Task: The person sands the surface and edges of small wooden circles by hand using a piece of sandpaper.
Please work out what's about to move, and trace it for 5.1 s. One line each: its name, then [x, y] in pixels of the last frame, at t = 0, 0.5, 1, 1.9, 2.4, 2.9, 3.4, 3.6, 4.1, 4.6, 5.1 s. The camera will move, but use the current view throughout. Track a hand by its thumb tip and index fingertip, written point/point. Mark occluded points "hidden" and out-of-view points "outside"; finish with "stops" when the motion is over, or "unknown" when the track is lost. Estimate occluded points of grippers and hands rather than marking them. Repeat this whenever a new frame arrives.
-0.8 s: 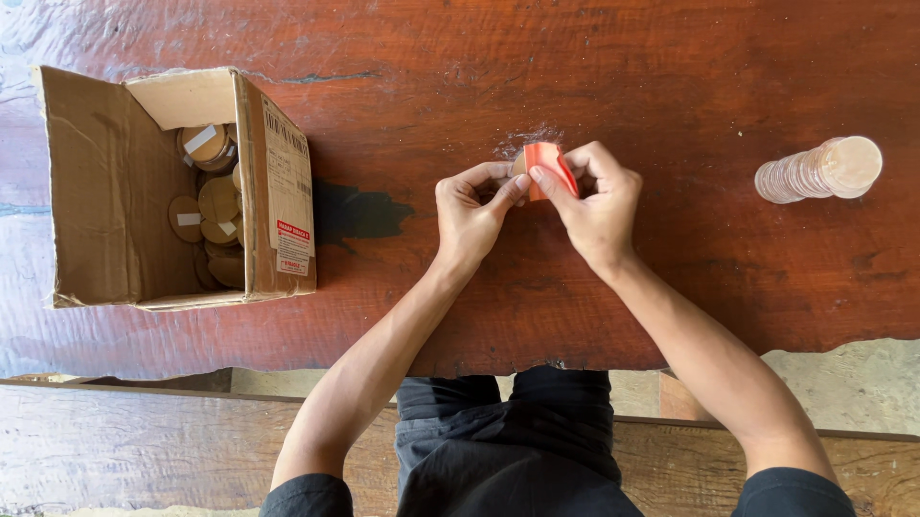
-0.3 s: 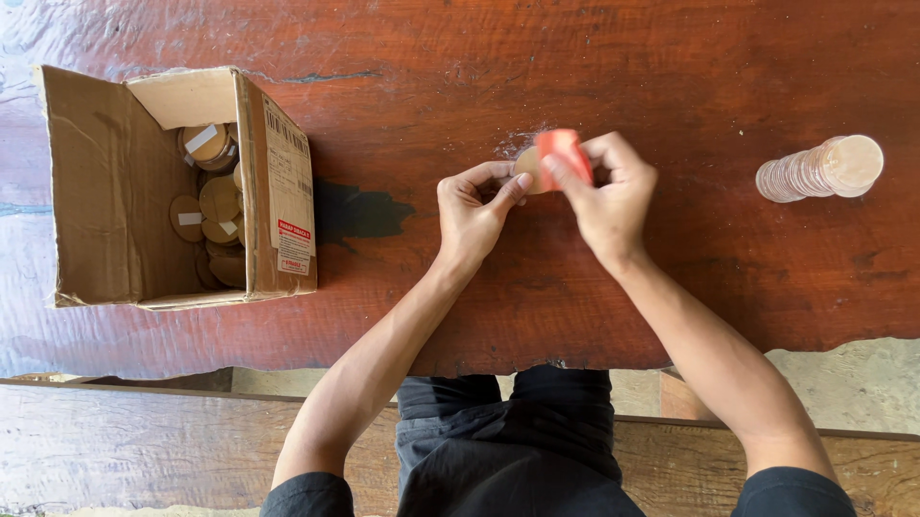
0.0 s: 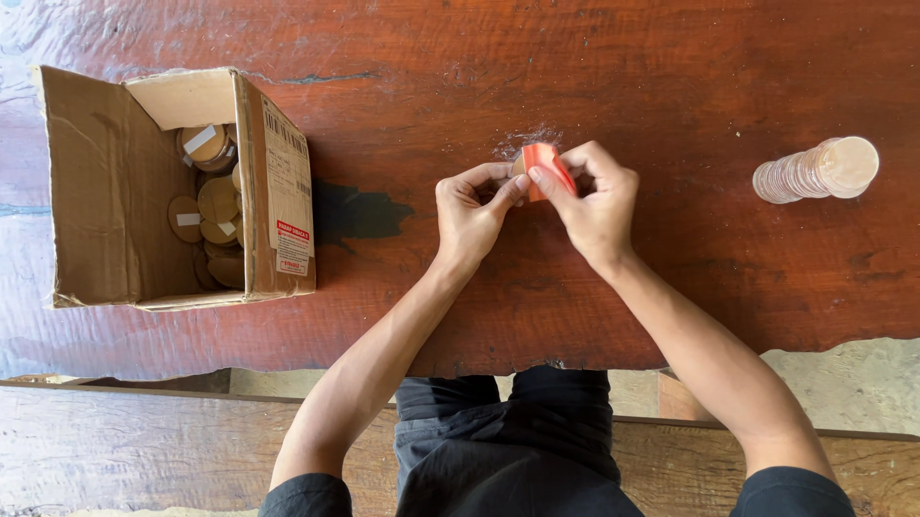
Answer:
folded orange sandpaper: [548, 168] [545, 169] [544, 168] [558, 156] [569, 148] [565, 151] [557, 155] [548, 160] [561, 151] stops
right hand: [530, 166]/[552, 169] [531, 165]/[549, 168] [535, 162]/[552, 167] [551, 153]/[567, 160] [560, 146]/[576, 151] [556, 148]/[573, 150] [547, 154]/[562, 151] [537, 160]/[552, 157] [550, 148]/[564, 147] [556, 144]/[568, 144] [558, 145]/[569, 145]

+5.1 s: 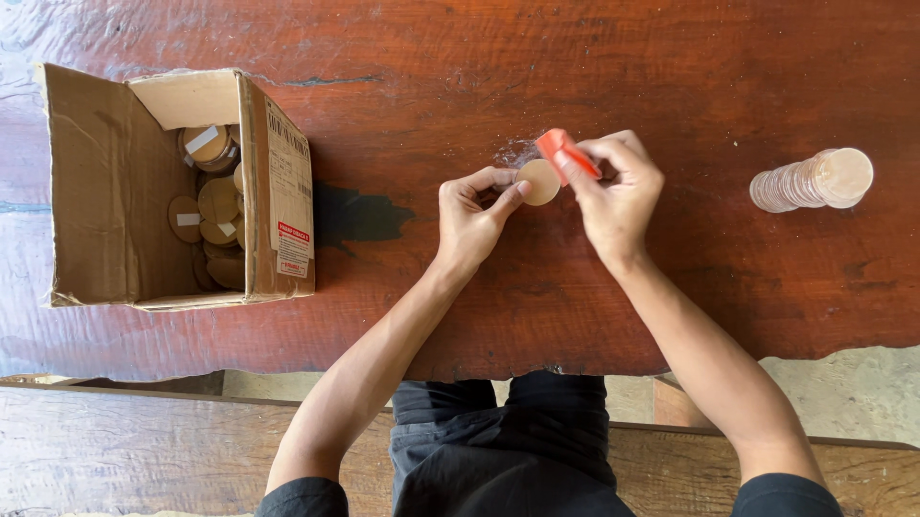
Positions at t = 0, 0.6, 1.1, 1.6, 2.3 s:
folded orange sandpaper: [566, 154] [541, 171] [550, 162] [567, 153] [554, 161]
right hand: [560, 150]/[571, 151] [530, 172]/[542, 163] [544, 162]/[556, 156] [559, 148]/[572, 146] [544, 160]/[557, 152]

